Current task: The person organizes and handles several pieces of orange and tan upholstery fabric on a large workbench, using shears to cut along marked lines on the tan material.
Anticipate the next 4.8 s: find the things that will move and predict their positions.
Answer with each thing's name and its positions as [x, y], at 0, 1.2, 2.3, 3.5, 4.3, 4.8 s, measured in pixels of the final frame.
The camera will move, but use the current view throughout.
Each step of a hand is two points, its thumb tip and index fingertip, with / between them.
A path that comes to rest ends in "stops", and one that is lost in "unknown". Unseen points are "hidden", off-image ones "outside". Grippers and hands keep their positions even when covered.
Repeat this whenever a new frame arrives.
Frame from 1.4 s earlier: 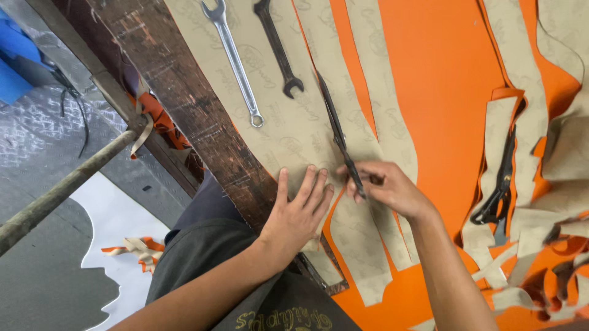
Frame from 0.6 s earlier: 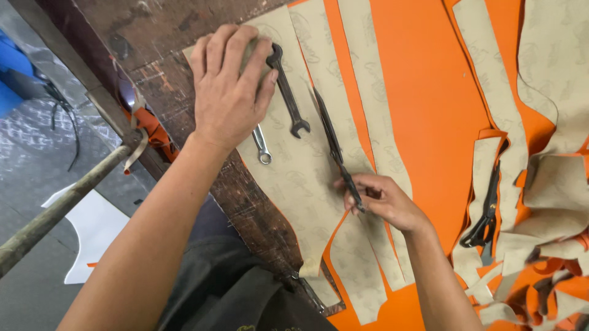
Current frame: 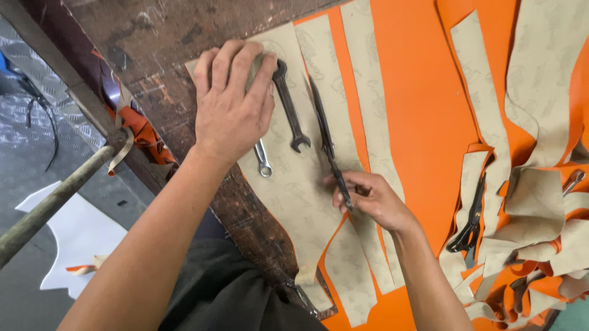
shears with a cord-wrapped handle: [329, 149] [314, 119] [408, 254] [376, 312] [384, 323] [384, 323]
silver combination wrench: [302, 297] [302, 297] hidden [339, 298] [316, 287] [314, 277]
wide tan fabric panel with a narrow tail: [294, 188] [294, 188] [294, 188] [294, 188] [339, 157] [347, 165]
left hand: [264, 88]/[265, 58] [267, 101]/[269, 68] [294, 91]/[318, 71] [338, 306]/[350, 301] [321, 312]/[327, 304] [321, 307]/[327, 300]
right hand: [340, 194]/[329, 182] [325, 170]/[313, 160] [389, 280]/[382, 264] [359, 323]/[365, 323] [356, 295]/[362, 290] [363, 301]/[368, 298]

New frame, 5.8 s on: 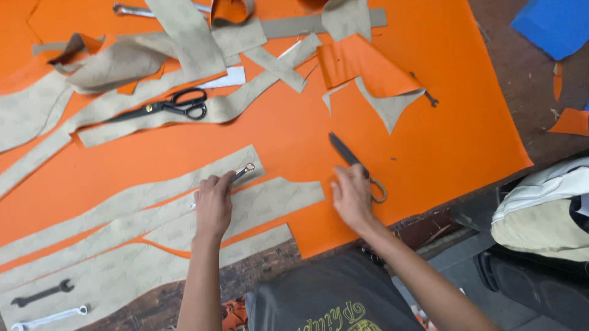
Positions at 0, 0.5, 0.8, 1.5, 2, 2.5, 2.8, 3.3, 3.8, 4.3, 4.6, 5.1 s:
shears with a cord-wrapped handle: [354, 164] [346, 154] [306, 131] [296, 133] stops
silver combination wrench: [230, 180] [164, 156] [152, 152] [107, 162] stops
long narrow tan strip with a bulge: [138, 198] [138, 198] [138, 198] [138, 198] [138, 198] [138, 198] [138, 198] [129, 199] [304, 216] [374, 209] [379, 201] [375, 199]
left hand: [228, 187]/[232, 175] [163, 165]/[165, 151] [149, 171]/[154, 153] [204, 244]/[188, 231] [226, 271]/[203, 261] [211, 278]/[205, 262] [155, 262]/[149, 247] [80, 225]/[71, 218] [206, 262]/[211, 238] [308, 235]/[299, 223] [251, 252]/[245, 243] [340, 236]/[331, 220]
right hand: [333, 184]/[336, 167] [345, 163]/[348, 147] [311, 139]/[304, 129] [300, 185]/[300, 170] [259, 243]/[246, 228] [265, 218]/[260, 208] [252, 199]/[249, 188] [219, 155]/[221, 151] [400, 173]/[404, 171] [474, 174]/[480, 171] [505, 164]/[507, 159] [435, 185]/[434, 171]

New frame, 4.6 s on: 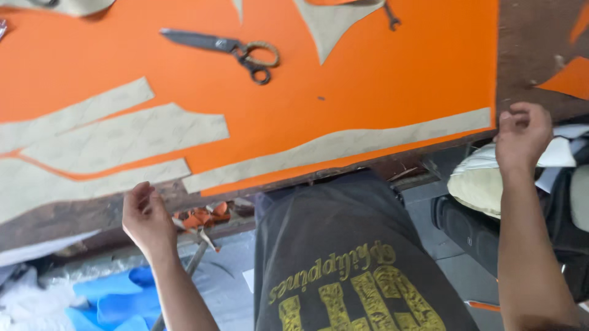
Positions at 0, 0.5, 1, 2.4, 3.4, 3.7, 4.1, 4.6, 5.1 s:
long narrow tan strip with a bulge: [341, 144] [336, 142] [338, 134] [335, 136] [325, 148] [323, 148] [328, 144] [347, 177] [300, 184]
left hand: [158, 195]/[151, 185] [268, 185]/[256, 167] [221, 173]/[211, 164] [272, 186]/[256, 162] [256, 197]/[246, 175] [252, 202]/[243, 179] [267, 179]/[261, 160] [304, 200]/[306, 181] [304, 215]/[296, 186]
right hand: [501, 117]/[507, 110] [395, 137]/[401, 118] [405, 125]/[410, 121] [407, 130]/[414, 101] [398, 148]/[399, 130] [436, 138]/[442, 119] [481, 119]/[493, 108] [457, 138]/[468, 129] [326, 183]/[314, 166]

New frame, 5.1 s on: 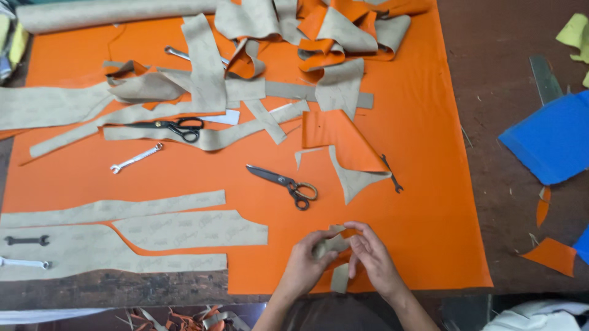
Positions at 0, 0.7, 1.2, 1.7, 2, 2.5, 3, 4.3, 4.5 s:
long narrow tan strip with a bulge: [333, 246] [125, 75] stops
tan fabric band with one rounded end: [245, 89] [245, 89] [245, 89] [245, 89] [245, 89] [245, 89] [245, 89] [206, 94] [194, 83]
broad folded tan and orange fabric piece: [247, 18] [247, 18] [247, 18] [249, 9] [238, 17] [230, 29] [258, 22] [226, 38] [226, 38]
small curled orange and tan fabric scrap: [245, 60] [245, 60] [245, 59] [258, 67] stops
wide tan fabric strip with a notched end: [204, 63] [204, 63] [204, 63] [204, 63] [204, 63] [204, 63] [204, 63] [171, 23] [167, 31]
left hand: [336, 255]/[334, 233] [210, 117]/[207, 99] [248, 66]/[240, 41] [238, 35]/outside outside [190, 19]/[193, 7] [242, 50]/[247, 32] [174, 98]/[177, 83] [160, 68]/[160, 62]
right hand: [355, 241]/[347, 230] [327, 212]/[332, 209] [326, 197]/[330, 194] [329, 196]/[333, 193] [323, 193]/[326, 191] [319, 190]/[323, 187] [321, 192]/[327, 190] [316, 186]/[321, 185] [316, 187]/[321, 184]

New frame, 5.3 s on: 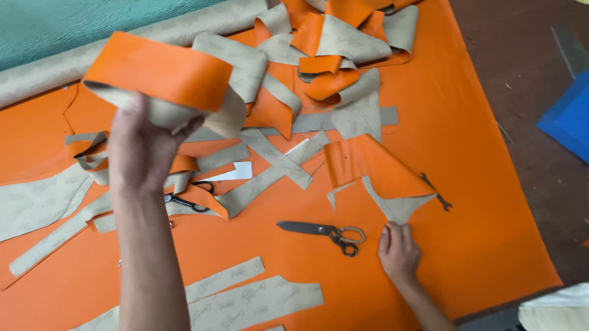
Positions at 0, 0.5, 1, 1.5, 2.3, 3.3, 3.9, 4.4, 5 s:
shears with a cord-wrapped handle: [323, 230] [323, 230] [323, 230] [323, 230] [323, 230] [302, 219] [295, 199] stops
tan fabric band with one rounded end: [164, 85] [401, 230] [412, 292] [381, 306] [376, 301] [456, 266] stops
pointed tan and orange piece with a square tab: [379, 175] [379, 175] [379, 175] [379, 175] [379, 175] [386, 178] [470, 217] [476, 208] [533, 168]
left hand: [128, 94]/[154, 73] [383, 263]/[372, 225] [343, 329]/[324, 325] outside outside [288, 226]/[287, 219] [440, 211]/[457, 197] [481, 241]/[472, 207] [532, 172]/[518, 170]
right hand: [384, 229]/[388, 224] [427, 253]/[409, 232] [474, 279]/[472, 278] [468, 283]/[471, 278] [468, 283]/[470, 271] [422, 170]/[422, 172] [518, 226]/[518, 220] [514, 228]/[514, 216] outside

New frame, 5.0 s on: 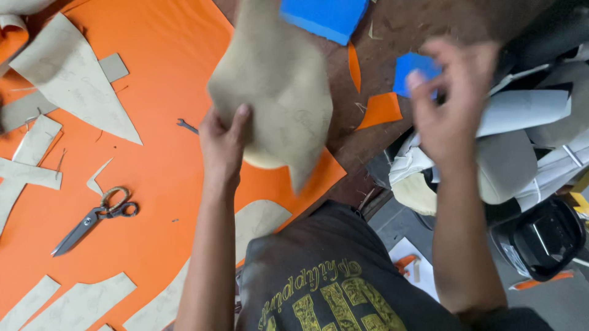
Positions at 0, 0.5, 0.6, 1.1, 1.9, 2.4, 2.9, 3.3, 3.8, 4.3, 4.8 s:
pointed tan and orange piece with a square tab: [271, 92] [263, 124] [263, 122] [266, 121] [261, 123] [262, 126] [267, 122] stops
small dark open-ended wrench: [190, 127] [190, 127] [190, 127] [201, 126] [173, 129] stops
left hand: [245, 111]/[244, 109] [229, 148]/[212, 126] [233, 146]/[214, 124] [206, 136]/[204, 117] [260, 158]/[240, 136] [259, 158]/[239, 137] [249, 210]/[243, 194] outside outside outside outside
right hand: [409, 78]/[423, 57] [333, 154]/[334, 143] [328, 159]/[334, 138] [333, 160]/[338, 138] [337, 158]/[338, 148] [340, 158]/[341, 150] [324, 184]/[321, 175] [284, 182]/[280, 176] [229, 253]/[211, 245] [258, 196]/[245, 190] [251, 230]/[239, 217]

